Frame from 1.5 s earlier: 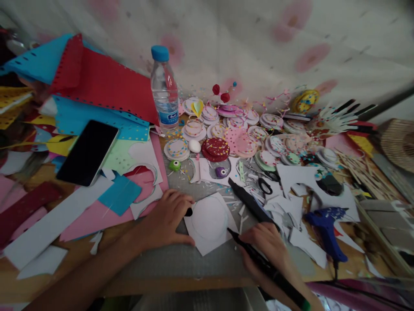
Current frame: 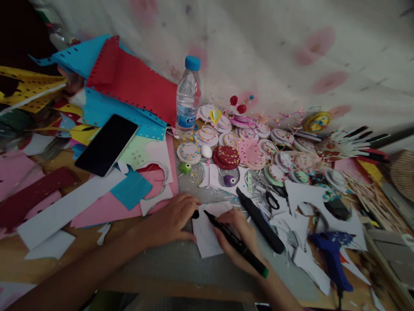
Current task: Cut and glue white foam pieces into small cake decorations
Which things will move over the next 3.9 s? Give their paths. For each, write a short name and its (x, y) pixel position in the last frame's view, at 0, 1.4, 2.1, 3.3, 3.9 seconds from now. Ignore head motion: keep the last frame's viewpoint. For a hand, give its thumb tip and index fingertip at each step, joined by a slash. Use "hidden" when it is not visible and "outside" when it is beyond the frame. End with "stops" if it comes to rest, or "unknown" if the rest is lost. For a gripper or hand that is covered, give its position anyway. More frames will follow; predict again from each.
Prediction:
black marker with green end: (236, 243) (243, 235) (277, 225) outside outside
black marker cap: (195, 214) (193, 211) (196, 211) outside outside
white foam piece with traced circle: (212, 230) (213, 225) (219, 227) (227, 228) (227, 228)
left hand: (200, 242)/(201, 215) (200, 235)/(199, 212) (202, 217)/(204, 214) outside outside
right hand: (219, 226)/(219, 225) (222, 232)/(224, 235) (264, 220)/(256, 210) outside (306, 304)/outside

